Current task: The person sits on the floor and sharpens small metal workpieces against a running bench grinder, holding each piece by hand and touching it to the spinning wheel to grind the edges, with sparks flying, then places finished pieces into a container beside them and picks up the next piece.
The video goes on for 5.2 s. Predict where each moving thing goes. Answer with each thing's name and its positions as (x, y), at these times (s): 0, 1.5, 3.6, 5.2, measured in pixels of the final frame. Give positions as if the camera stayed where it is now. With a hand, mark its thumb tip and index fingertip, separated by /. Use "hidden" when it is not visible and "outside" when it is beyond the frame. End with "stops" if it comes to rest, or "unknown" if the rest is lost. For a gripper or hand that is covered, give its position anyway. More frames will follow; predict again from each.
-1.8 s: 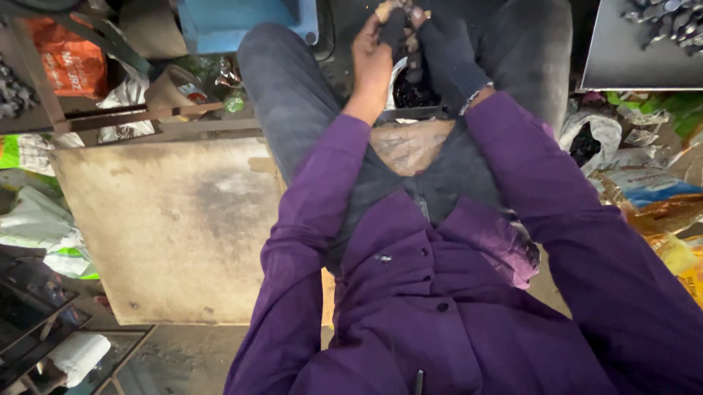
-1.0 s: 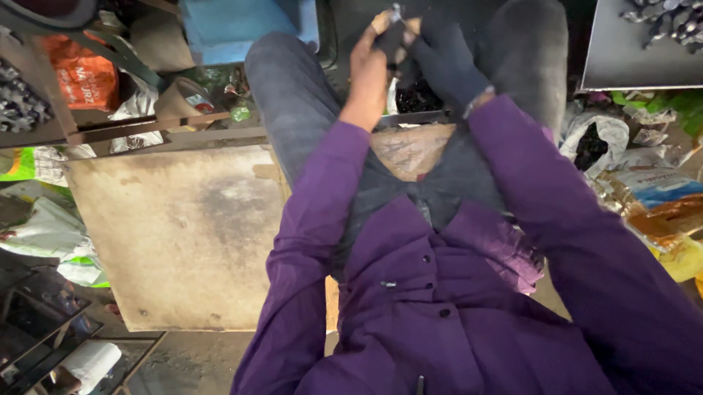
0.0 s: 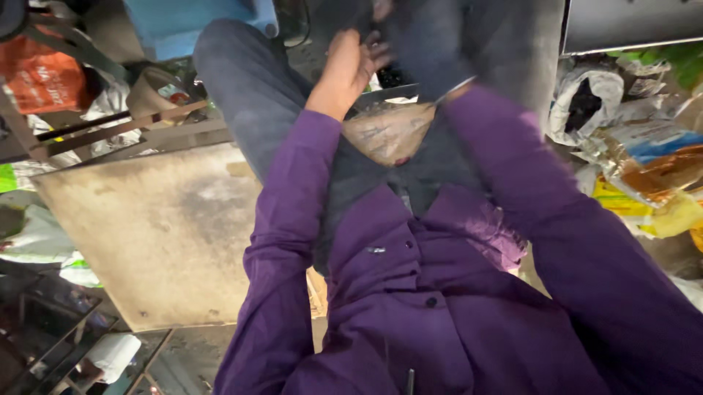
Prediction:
left hand: (360, 32)/(368, 12) (373, 11)/outside (378, 38)/(366, 0) (373, 21)/outside
right hand: (369, 30)/(382, 9) outside outside outside

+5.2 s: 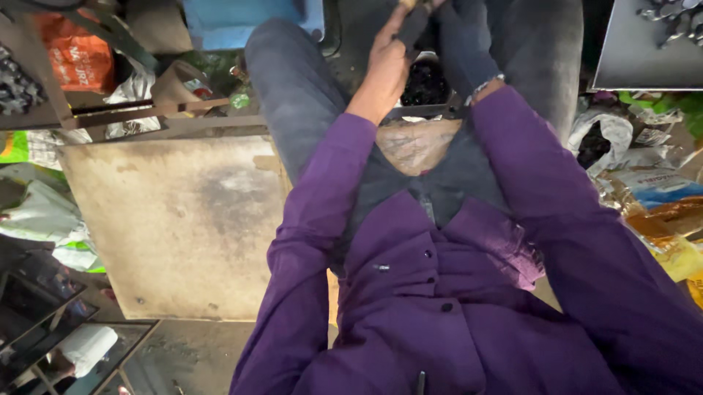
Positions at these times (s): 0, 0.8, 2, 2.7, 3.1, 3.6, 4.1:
small metal workpiece: hidden hidden hidden (405, 4) (404, 5) (407, 15) (411, 24)
left hand: (412, 38)/outside (405, 34)/outside (429, 48)/(436, 26) (386, 17)/(400, 10) (394, 40)/(396, 13) (411, 33)/outside (395, 28)/(400, 7)
right hand: (440, 2)/(440, 6) (428, 23)/(425, 23) unknown

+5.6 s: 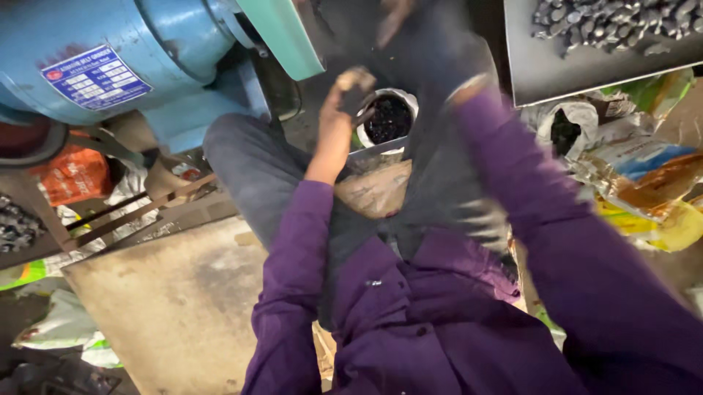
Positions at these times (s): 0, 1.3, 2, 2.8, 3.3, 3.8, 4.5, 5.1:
small metal workpiece: hidden (340, 100) (348, 84) hidden hidden hidden hidden hidden
small metal workpiece: hidden hidden hidden hidden hidden hidden (334, 70) (340, 111)
left hand: (358, 99)/(361, 78) (326, 92)/(323, 76) (336, 96)/(332, 71) (339, 81)/(340, 61) (394, 162)/(402, 116) (355, 108)/(352, 75) (326, 90)/(337, 81) (329, 96)/(324, 77)
right hand: (395, 17)/outside (352, 105)/(345, 104) (353, 86)/(350, 75) (349, 85)/(351, 84) unknown

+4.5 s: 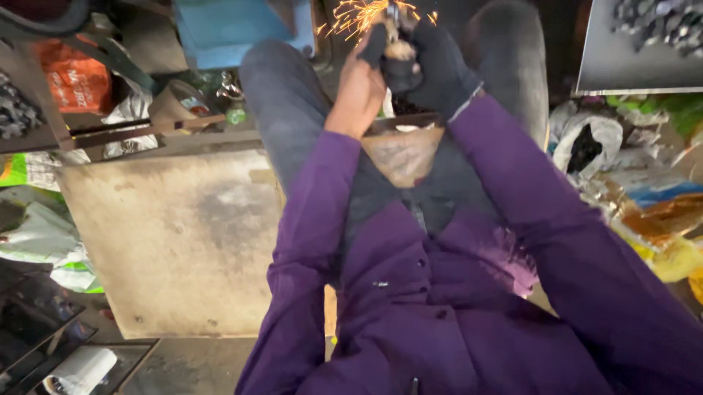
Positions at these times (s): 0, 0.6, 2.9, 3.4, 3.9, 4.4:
small metal workpiece: (392, 13) (384, 63) hidden hidden hidden hidden
left hand: (375, 36)/(390, 29) (375, 46)/(374, 23) (406, 71)/(409, 23) (372, 40)/(387, 30) (380, 36)/(390, 22) (396, 50)/(396, 15)
right hand: (404, 18)/(396, 36) (399, 51)/(396, 46) outside (399, 39)/(390, 47) (404, 31)/(400, 31) (419, 16)/(425, 15)

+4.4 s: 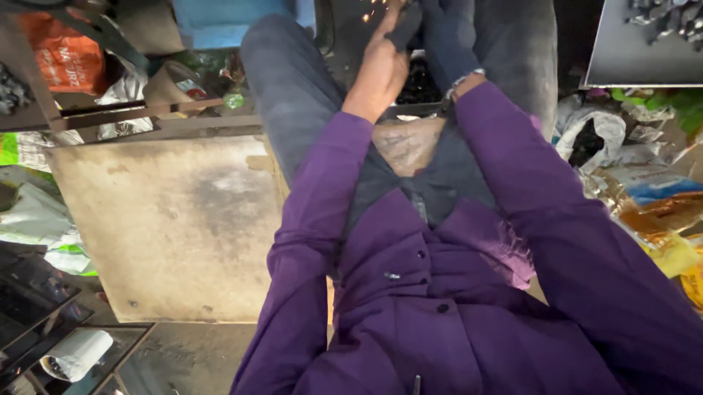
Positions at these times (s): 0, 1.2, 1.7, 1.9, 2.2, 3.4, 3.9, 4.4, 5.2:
small metal workpiece: hidden hidden hidden hidden hidden (394, 20) hidden hidden (415, 33)
left hand: (399, 35)/outside (385, 25)/outside (397, 78)/(403, 29) (397, 95)/(407, 57) (406, 37)/(407, 12) (379, 28)/(382, 2) (386, 37)/outside (398, 20)/outside (389, 62)/(407, 20)
right hand: outside (406, 19)/(402, 25) unknown

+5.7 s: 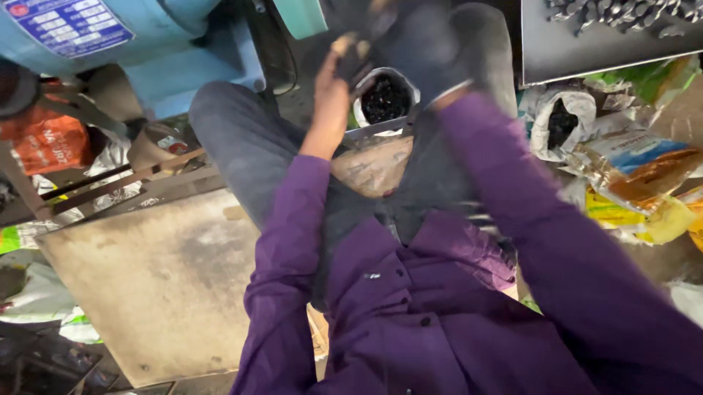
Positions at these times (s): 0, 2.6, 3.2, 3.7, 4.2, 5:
small metal workpiece: hidden (344, 47) (354, 91) hidden hidden hidden
left hand: (345, 86)/(348, 49) (346, 68)/(338, 38) (370, 109)/(365, 78) (364, 96)/(372, 66) (350, 67)/(357, 36) (324, 61)/(332, 44)
right hand: (384, 24)/(390, 7) (355, 63)/(354, 63) unknown

